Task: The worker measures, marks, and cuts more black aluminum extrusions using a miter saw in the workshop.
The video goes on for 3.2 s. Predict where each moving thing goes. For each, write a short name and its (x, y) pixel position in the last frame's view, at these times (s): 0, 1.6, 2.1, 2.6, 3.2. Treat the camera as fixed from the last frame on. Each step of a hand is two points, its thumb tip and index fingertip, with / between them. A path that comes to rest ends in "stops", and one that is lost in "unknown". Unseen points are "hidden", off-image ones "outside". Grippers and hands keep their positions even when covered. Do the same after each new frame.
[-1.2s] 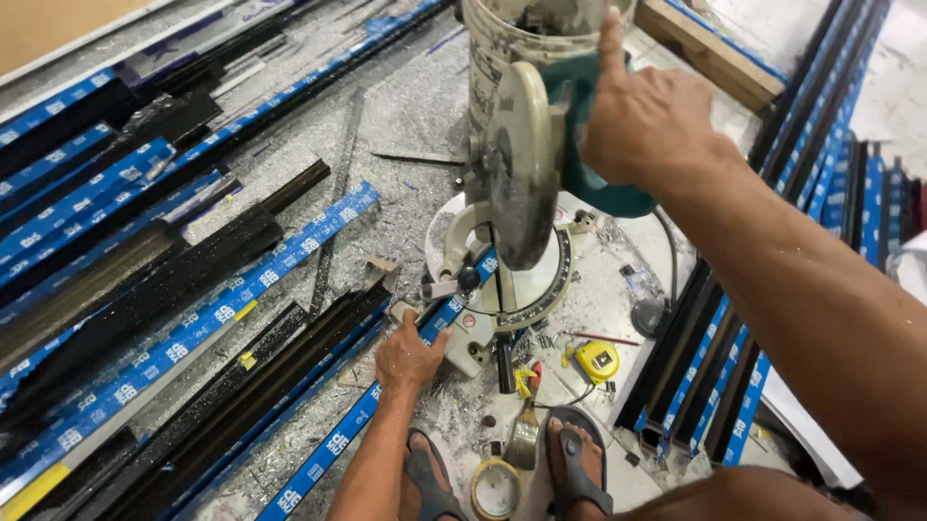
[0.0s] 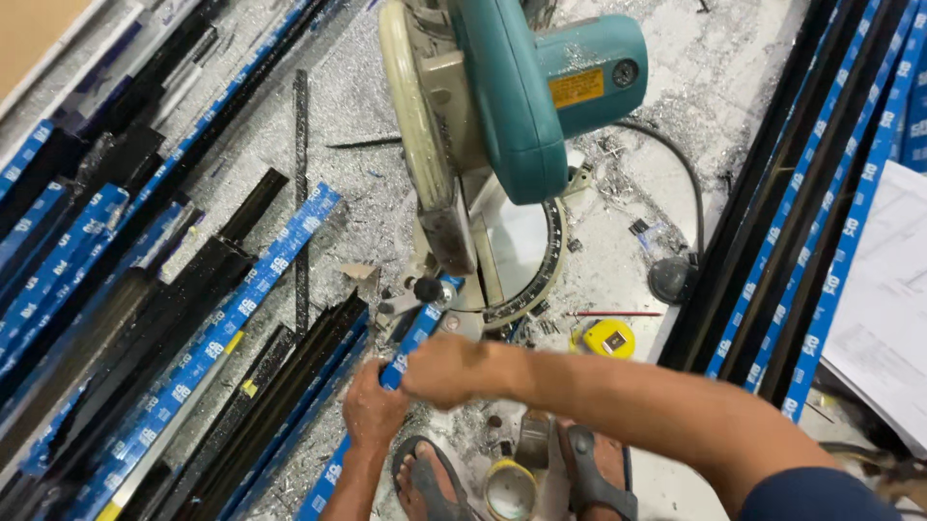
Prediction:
long black aluminum extrusion with blue film: (377, 398) (473, 330) (476, 318) (477, 318) (444, 343)
red pencil: (618, 314) (618, 314) (618, 314) (618, 314) (582, 334)
right hand: (431, 374)/(439, 382) (593, 180)/(593, 130) (528, 253)/(517, 238) (624, 315)/(609, 301) (596, 380)/(594, 331)

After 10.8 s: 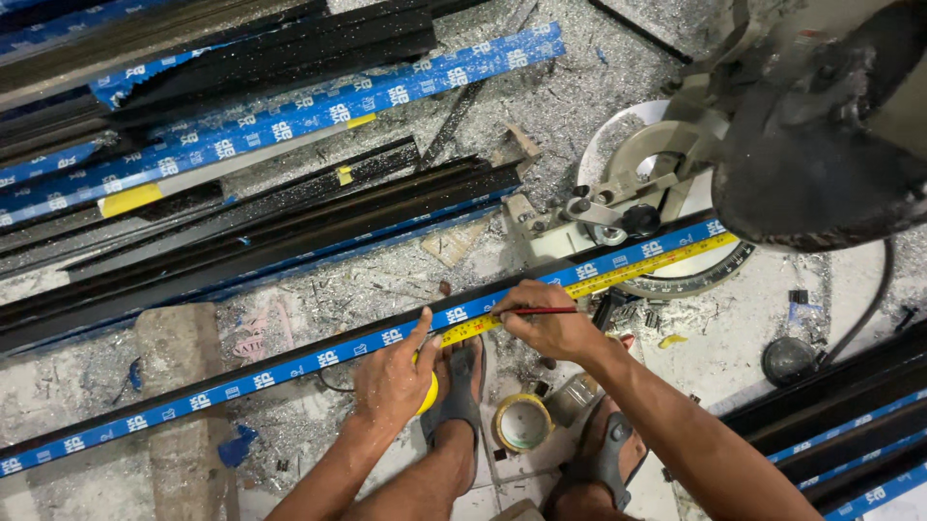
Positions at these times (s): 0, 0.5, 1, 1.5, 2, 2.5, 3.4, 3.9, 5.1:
long black aluminum extrusion with blue film: (398, 329) (394, 329) (397, 328) (397, 327) (397, 327) (399, 327) (399, 326) (427, 323) (427, 323)
yellow tape measure: (422, 391) (423, 393) (421, 392) (421, 393) (421, 393) (421, 392) (418, 394) (409, 426) (590, 386)
red pencil: (540, 310) (539, 312) (538, 312) (538, 312) (539, 310) (539, 310) (663, 350) (831, 336) hidden
left hand: (436, 342)/(427, 311) (433, 343)/(429, 313) (434, 343)/(430, 313) (435, 343)/(428, 311) (436, 341)/(426, 311) (434, 342)/(427, 311) (436, 345)/(429, 310) (460, 383)/(460, 403) (609, 365)/(592, 314)
right hand: (507, 316)/(494, 315) (499, 317)/(492, 313) (497, 317)/(490, 315) (500, 317)/(490, 315) (505, 316)/(490, 314) (503, 315)/(490, 314) (628, 300)/(609, 285) (758, 280)/(765, 279) (609, 385)/(603, 364)

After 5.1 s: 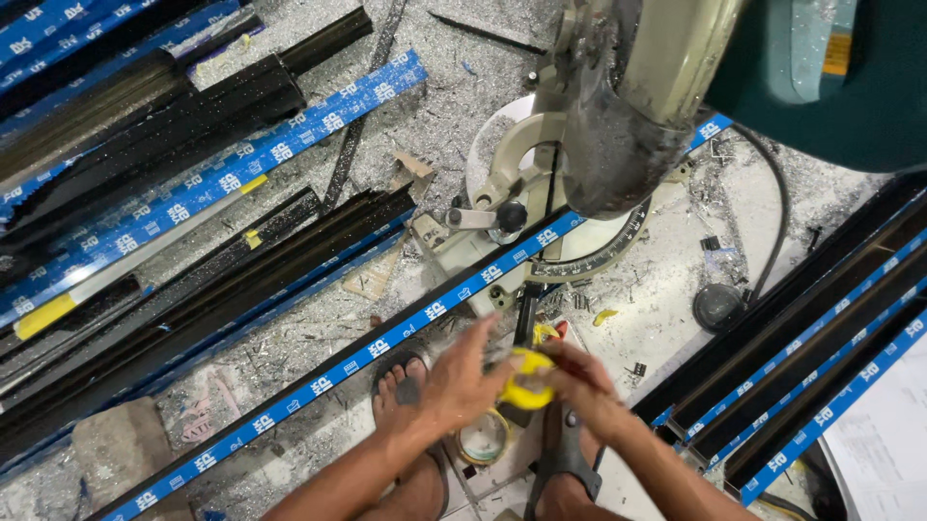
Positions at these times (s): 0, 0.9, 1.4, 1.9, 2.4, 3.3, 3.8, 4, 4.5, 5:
teal miter saw: (659, 109) (659, 109) (659, 109) (659, 109) (659, 109) (669, 68) (630, 152) (618, 164) (611, 161) (607, 169)
long black aluminum extrusion with blue film: (398, 330) (346, 356) (352, 362) (389, 308) (398, 297) (406, 289) (403, 283) (404, 286) stops
yellow tape measure: (527, 379) (636, 326) stops
red pencil: hidden (675, 340) (677, 342) (678, 341) (661, 338) (642, 322) stops
left hand: (521, 357)/(501, 311) (379, 326)/(365, 342) (317, 416)/(275, 389) (446, 308)/(407, 283) (458, 283)/(418, 254) (471, 268)/(432, 234) (468, 263)/(431, 234) (462, 264)/(434, 238) (461, 267)/(435, 243) (465, 260)/(435, 242)
right hand: (532, 376)/(528, 356) (665, 324)/(681, 298) (667, 326)/(684, 300) (677, 330)/(689, 298) (675, 332)/(678, 292) outside (673, 232)/(820, 84) (633, 270)/(760, 175) (633, 263)/(740, 186) (628, 270)/(734, 204)

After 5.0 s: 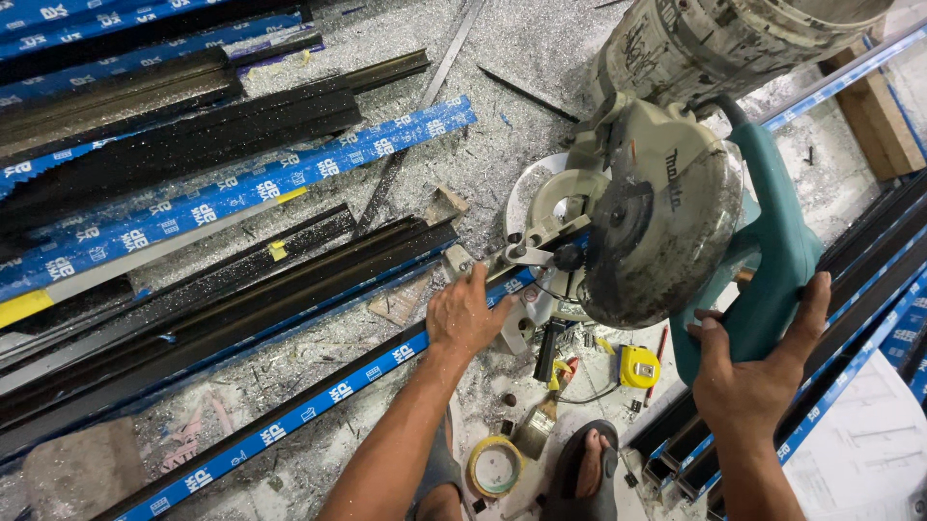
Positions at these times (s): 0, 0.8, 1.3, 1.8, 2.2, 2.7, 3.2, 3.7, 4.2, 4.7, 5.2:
teal miter saw: (666, 232) (679, 239) (724, 171) (743, 160) (743, 160) (743, 160) (743, 160) (729, 167) (721, 193) (678, 225) (676, 231)
right hand: (715, 320)/(826, 277) (740, 312)/(858, 251) (868, 175)/outside (581, 302)/(576, 242) (579, 283)/(562, 239) (566, 269)/(573, 251) (563, 269)/(577, 255) (901, 117)/outside (866, 208)/outside (733, 315)/(841, 258) (714, 318)/(831, 268)

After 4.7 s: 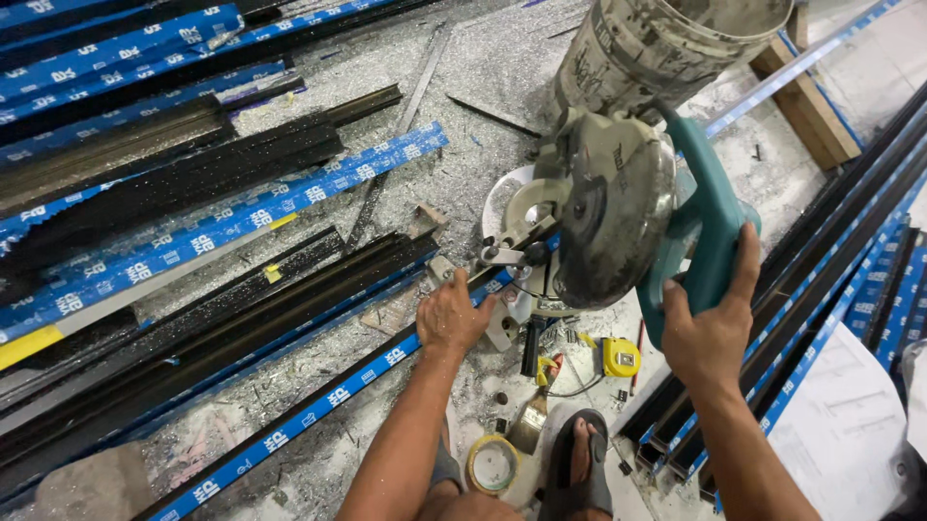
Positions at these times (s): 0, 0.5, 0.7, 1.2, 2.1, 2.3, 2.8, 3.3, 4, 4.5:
teal miter saw: (630, 217) (630, 223) (620, 228) (628, 226) (632, 227) (630, 228) (617, 232) (611, 236) (610, 233) (656, 183)
long black aluminum extrusion with blue film: (445, 313) (445, 314) (450, 312) (468, 298) (469, 295) (468, 296) (463, 299) (459, 304) (432, 324) (411, 341)
right hand: (675, 284)/(752, 225) (663, 291)/(749, 235) (671, 287)/(753, 230) (654, 292)/(730, 238) (659, 296)/(729, 256) (655, 299)/(724, 261) (635, 311)/(698, 282) (629, 315)/(686, 285) (614, 317)/(677, 290) (760, 157)/(862, 51)

